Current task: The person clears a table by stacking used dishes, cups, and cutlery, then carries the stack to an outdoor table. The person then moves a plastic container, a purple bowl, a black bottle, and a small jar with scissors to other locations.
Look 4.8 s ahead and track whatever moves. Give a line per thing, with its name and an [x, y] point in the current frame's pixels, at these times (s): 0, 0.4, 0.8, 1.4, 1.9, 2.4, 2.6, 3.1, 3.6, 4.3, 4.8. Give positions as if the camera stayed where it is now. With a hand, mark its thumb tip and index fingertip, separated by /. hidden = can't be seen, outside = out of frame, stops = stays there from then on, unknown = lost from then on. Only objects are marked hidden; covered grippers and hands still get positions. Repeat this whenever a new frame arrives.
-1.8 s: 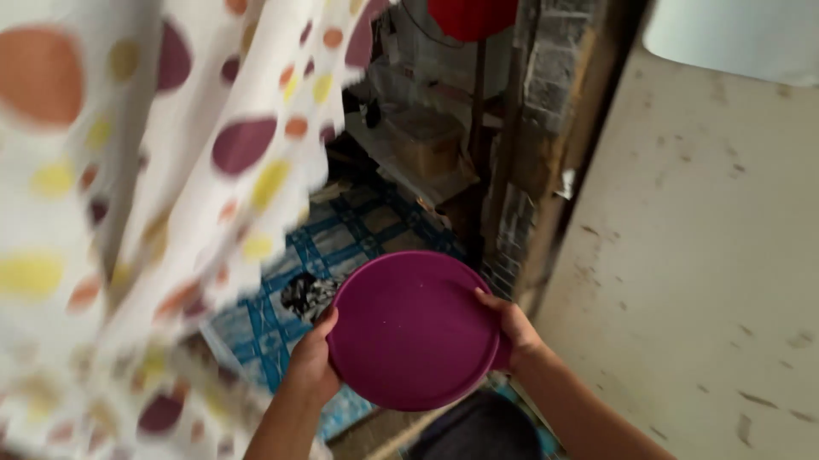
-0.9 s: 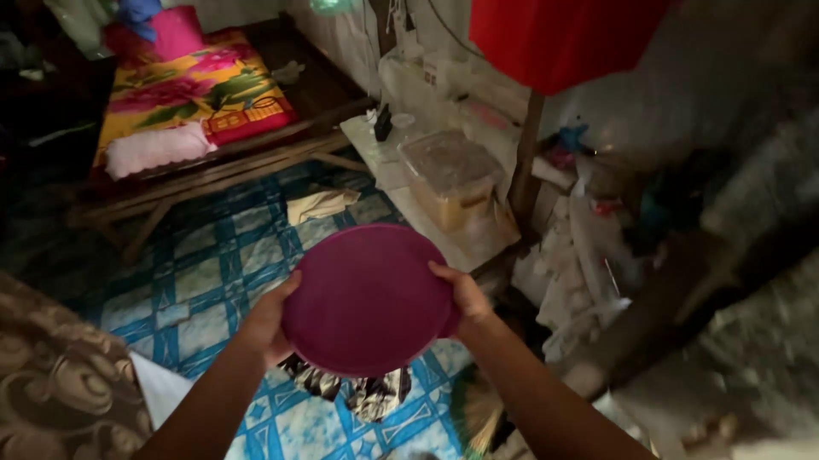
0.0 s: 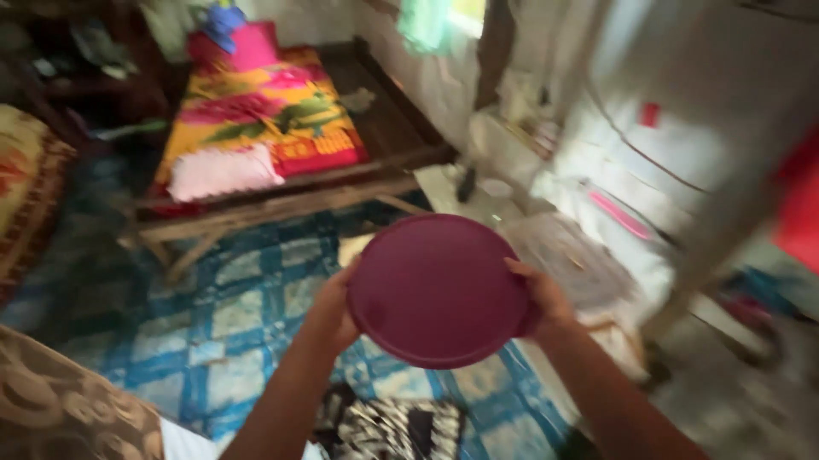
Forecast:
round purple lidded container: [438, 290] [402, 227] [451, 201] [532, 173] [567, 208] [560, 238] [561, 239] [565, 238] [574, 246] [575, 227] [577, 215]
left hand: [364, 253]/[384, 255] [333, 186]/[354, 188] [405, 163]/[419, 163] [500, 129]/[513, 141] [558, 166]/[564, 179] [559, 201]/[562, 209] [560, 204]/[560, 213] [559, 205]/[558, 213] [560, 216]/[560, 221] [553, 214]/[565, 208] [597, 319]/[630, 308]
right hand: [503, 262]/[490, 272] [447, 192]/[437, 209] [495, 177]/[483, 187] [574, 155]/[566, 166] [609, 208]/[602, 217] [591, 234]/[592, 260] [594, 241]/[613, 253] [597, 242]/[619, 263] [589, 262]/[609, 283] [580, 252]/[611, 278] [628, 404]/[670, 459]

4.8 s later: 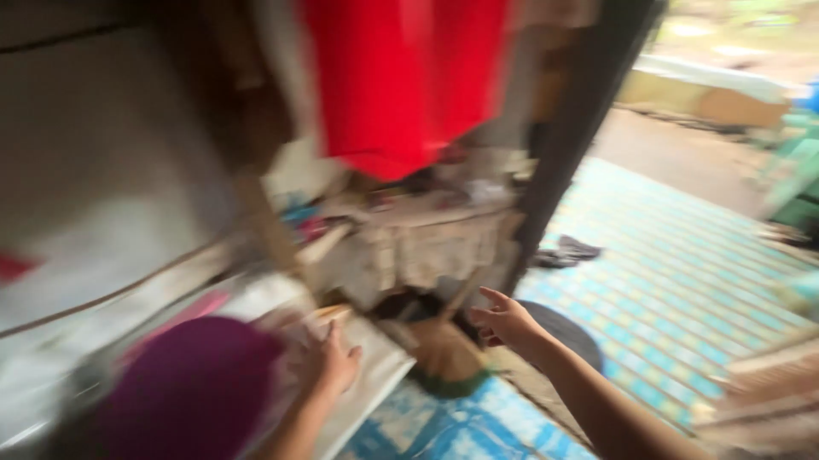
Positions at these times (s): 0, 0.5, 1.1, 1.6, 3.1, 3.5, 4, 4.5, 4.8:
left hand: [359, 348]/[336, 320] [582, 278]/[557, 253] [684, 197]/[662, 186] [713, 169]/[695, 162] outside outside outside outside outside
right hand: [469, 313]/[480, 288] [677, 298]/[680, 285] [755, 208]/[768, 210] [778, 192]/[788, 197] outside outside outside outside outside

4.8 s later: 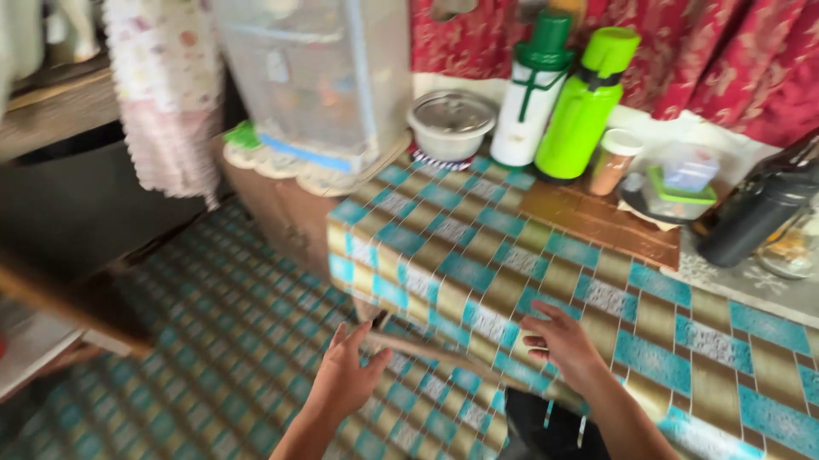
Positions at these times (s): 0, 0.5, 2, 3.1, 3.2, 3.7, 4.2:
black water bottle: [755, 218] [755, 218] [755, 218] [768, 216] [770, 212] [742, 206] [650, 199]
left hand: [387, 351]/[370, 324] [455, 245]/[442, 229] [703, 156]/[704, 132] [774, 224]/[769, 193] [790, 218]/[771, 188] [753, 206]/[752, 182] [680, 191]/[670, 165]
right hand: [526, 318]/[533, 304] [550, 265]/[559, 259] outside [809, 216]/outside [795, 222]/outside [731, 220]/[786, 196] [620, 208]/[663, 202]

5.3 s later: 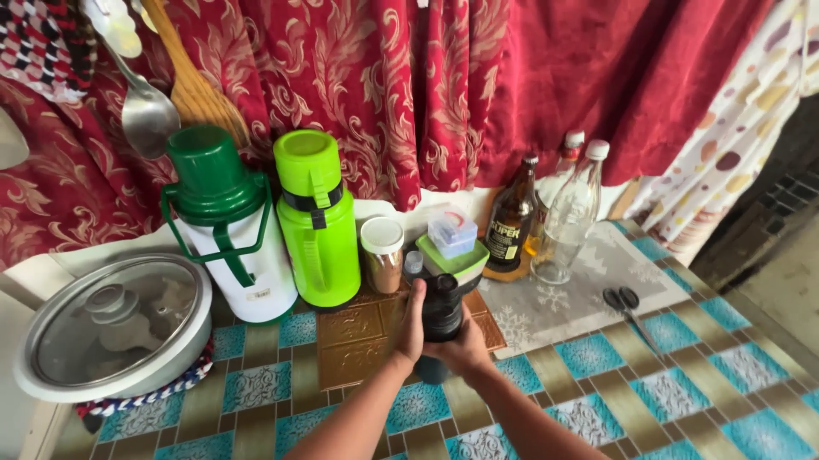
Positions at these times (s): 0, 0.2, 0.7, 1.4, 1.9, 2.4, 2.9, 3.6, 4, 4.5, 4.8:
black water bottle: [438, 326] [414, 333] outside hidden hidden hidden hidden hidden hidden hidden hidden
left hand: [418, 282]/[428, 297] [390, 297]/[401, 305] outside unknown
right hand: [420, 348]/[441, 302] [393, 356]/[408, 312] outside/[151, 454] unknown

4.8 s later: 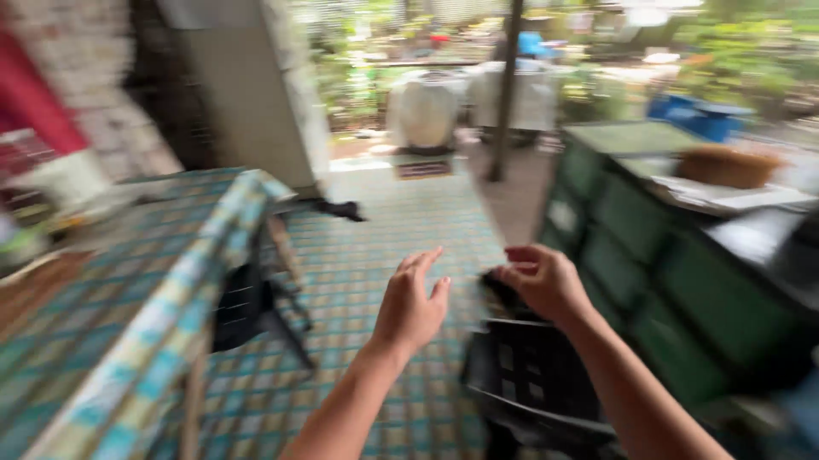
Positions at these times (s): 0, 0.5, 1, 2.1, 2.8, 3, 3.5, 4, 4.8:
small jar with white lid: hidden outside outside outside outside outside outside outside [60, 240]
left hand: [445, 278]/[440, 249] [202, 254]/[171, 242] [64, 252]/[26, 258] outside outside outside [11, 270]/outside [32, 268]/outside [79, 227]/[39, 236]
right hand: [500, 270]/[506, 251] [258, 221]/[268, 211] [111, 216]/[110, 209] outside outside outside outside [72, 219]/[92, 232] [145, 231]/[164, 221]

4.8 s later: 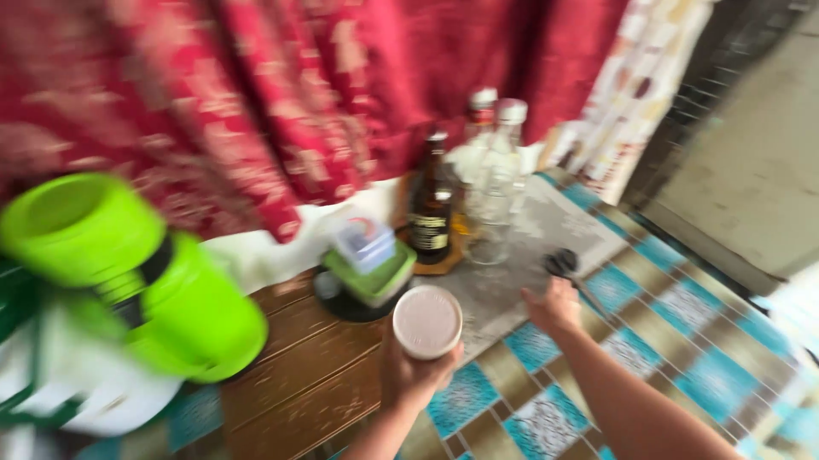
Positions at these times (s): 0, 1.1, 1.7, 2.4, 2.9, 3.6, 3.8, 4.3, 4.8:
small jar with white lid: [426, 331] [502, 297] outside hidden hidden hidden hidden hidden hidden
black-handled scissors: [569, 275] [532, 284] [248, 447] hidden hidden hidden hidden hidden hidden
left hand: [459, 345]/[411, 306] [515, 311]/[472, 280] outside unknown
right hand: [523, 288]/[554, 278] [527, 291]/[530, 286] [270, 442]/[268, 431] unknown

